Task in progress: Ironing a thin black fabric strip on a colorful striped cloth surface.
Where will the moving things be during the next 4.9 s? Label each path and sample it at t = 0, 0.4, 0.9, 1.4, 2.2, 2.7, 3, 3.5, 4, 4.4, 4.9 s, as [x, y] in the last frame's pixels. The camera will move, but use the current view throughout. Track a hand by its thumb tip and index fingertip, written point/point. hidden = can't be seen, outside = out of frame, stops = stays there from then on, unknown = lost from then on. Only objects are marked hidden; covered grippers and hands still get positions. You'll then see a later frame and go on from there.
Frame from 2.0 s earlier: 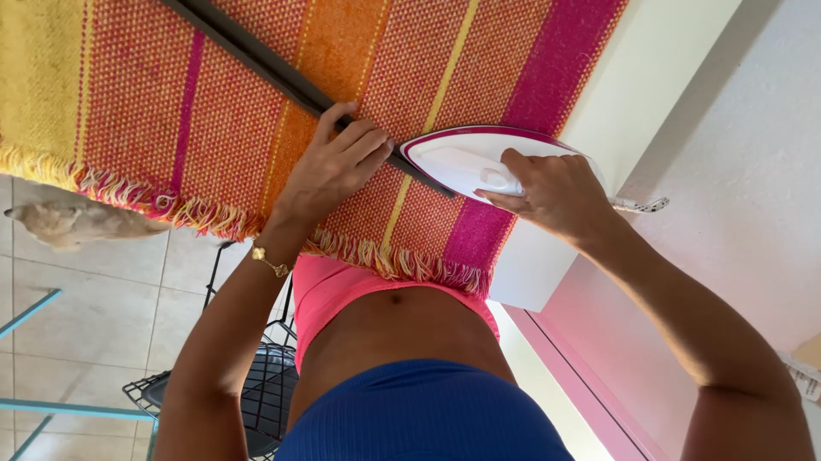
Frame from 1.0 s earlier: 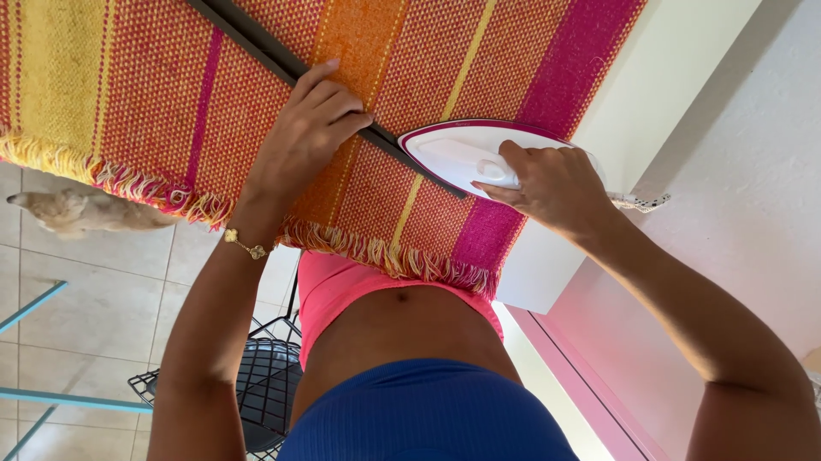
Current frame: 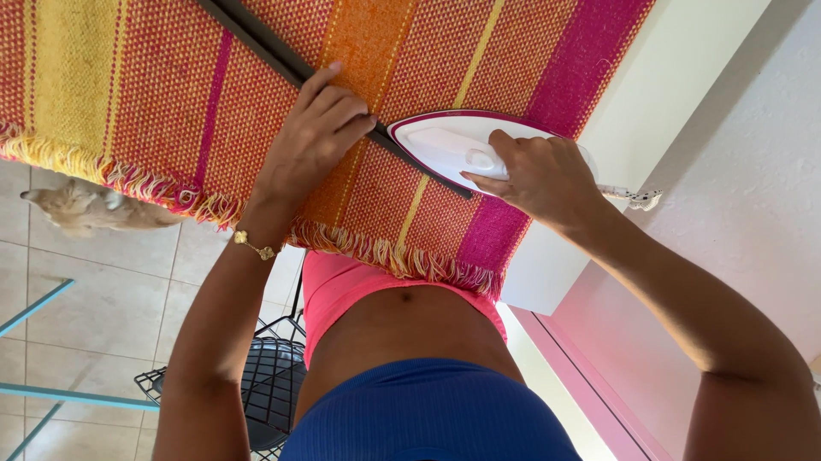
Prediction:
white and magenta clothes iron: [488, 151] [482, 148] [478, 145] [471, 140] [463, 132] [457, 128] [454, 125] [449, 120] [446, 121] [439, 118] [434, 115]
thin black fabric strip: [298, 72] [288, 63] [284, 62] [282, 61] [268, 53] [266, 54] [267, 55] [262, 51] [253, 45] [251, 41] [237, 36]
left hand: [368, 118]/[376, 117] [344, 94]/[351, 100] [342, 97]/[351, 96] [340, 97]/[349, 97] [315, 74]/[323, 77] [313, 73]/[317, 79] [313, 73]/[318, 79] [307, 66]/[318, 75] [294, 64]/[300, 65] [291, 62]/[296, 64] [260, 24]/[269, 32]
right hand: [470, 182]/[505, 151] [465, 178]/[500, 148] [459, 172]/[497, 145] [450, 166]/[490, 139] [440, 161]/[477, 130] [434, 157]/[473, 125] [429, 152]/[468, 122] [424, 151]/[463, 115] [420, 151]/[458, 117] [412, 147]/[451, 115] [408, 145]/[448, 111]

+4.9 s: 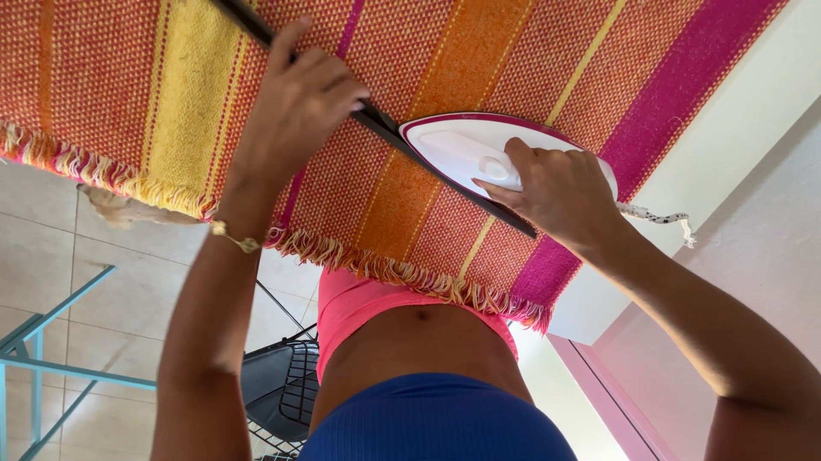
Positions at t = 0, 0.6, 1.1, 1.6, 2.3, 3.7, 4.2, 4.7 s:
white and magenta clothes iron: [504, 161] [501, 159] [498, 156] [497, 156] [489, 145] [532, 92] stops
thin black fabric strip: [336, 92] [333, 92] [328, 88] [327, 91] [321, 85] [323, 87] [360, 102] [371, 110]
left hand: [358, 81]/[366, 89] [334, 74]/[335, 85] [356, 98]/[378, 104] [362, 108]/[377, 109] [353, 91]/[358, 95] [351, 97]/[357, 100] [486, 235]/[507, 194] [509, 249]/[529, 200]
right hand: [480, 192]/[522, 162] [476, 189]/[518, 158] [472, 186]/[515, 159] [471, 186]/[513, 155] [459, 174]/[502, 141] [477, 213]/[490, 193] [544, 247]/[536, 229] [595, 213]/[605, 195]

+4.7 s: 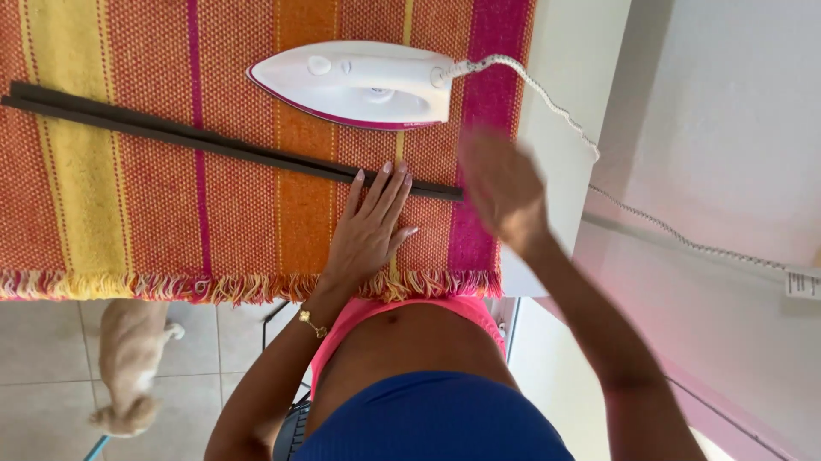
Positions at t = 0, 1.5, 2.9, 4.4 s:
white and magenta clothes iron: [357, 83] [454, 204] [465, 202] [440, 193]
left hand: [420, 226]/[413, 176] [390, 187]/[388, 186] [367, 183]/[371, 182] [320, 167]/[325, 172]
right hand: [471, 164]/[467, 144] [449, 210]/[470, 207] [455, 221]/[474, 207] [426, 211]/[451, 196]

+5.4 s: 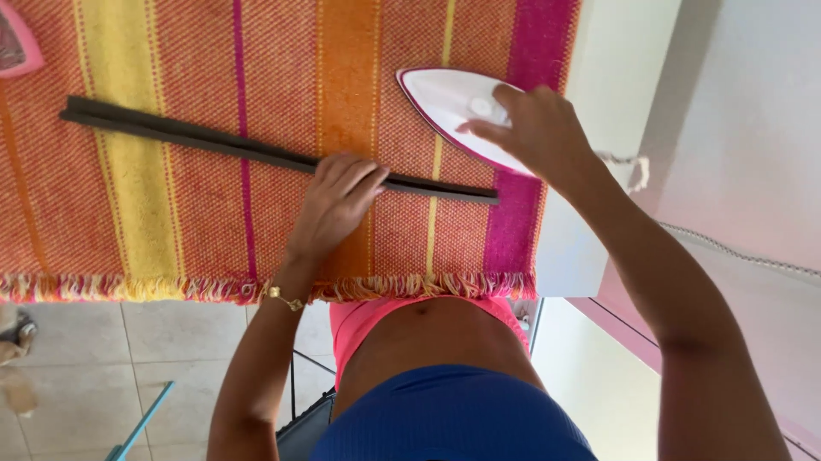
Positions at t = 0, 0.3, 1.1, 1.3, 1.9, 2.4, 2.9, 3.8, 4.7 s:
thin black fabric strip: [282, 156] [280, 157] [290, 157] [291, 157] [304, 164] [366, 189] [362, 187] stops
left hand: [380, 184]/[385, 168] [405, 185]/[408, 176] [412, 183]/[418, 182] [413, 186]/[424, 173] [389, 232]/[399, 213] [331, 192]/[337, 185] [339, 175]/[349, 167] [336, 179]/[354, 180] [335, 196]/[354, 178]
right hand: [462, 128]/[490, 108] [459, 155]/[480, 123] [435, 190]/[433, 190] [439, 188]/[436, 193] [437, 204]/[443, 181] [444, 224]/[446, 206] [387, 188]/[384, 183] [389, 192]/[379, 192] [473, 121]/[490, 109]

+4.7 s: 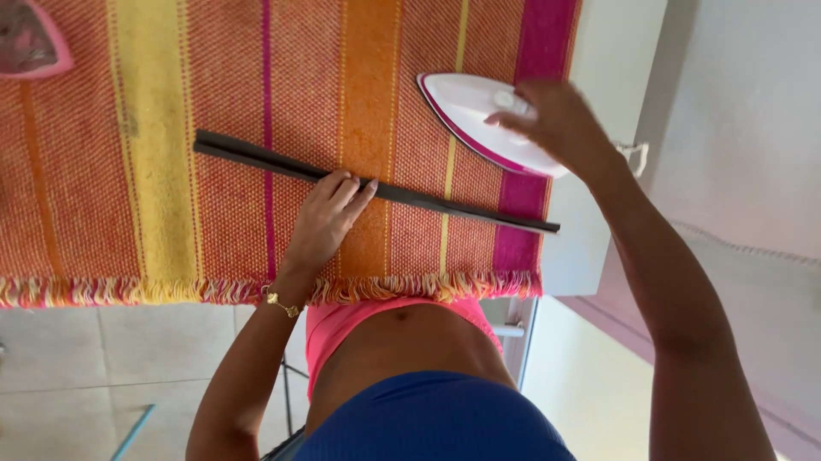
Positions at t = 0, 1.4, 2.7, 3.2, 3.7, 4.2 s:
white and magenta clothes iron: [494, 122] [458, 170] [437, 159] [424, 152] [411, 149] [394, 146]
left hand: [354, 198]/[373, 180] [355, 189]/[363, 190] [327, 178]/[333, 176] [298, 170]/[304, 170] [301, 175]/[304, 173] [280, 169]/[290, 164]
right hand: [490, 125]/[504, 114] [445, 195]/[461, 172] [423, 186]/[440, 161] [409, 178]/[426, 155] [397, 173]/[416, 150] [382, 173]/[402, 148]

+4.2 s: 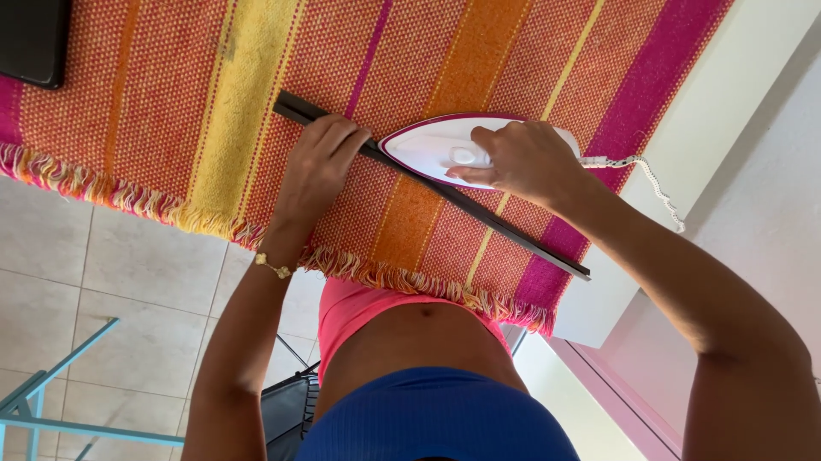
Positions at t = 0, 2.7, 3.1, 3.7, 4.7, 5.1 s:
white and magenta clothes iron: [475, 151] hidden [412, 124] [412, 124] [412, 124] [427, 117]
thin black fabric strip: [432, 186] hidden [388, 184] [366, 163] [412, 175] [396, 165]
left hand: [357, 137]/[366, 134] outside outside [233, 141]/[250, 114] [281, 109]/[298, 93] [291, 94]/[300, 92]

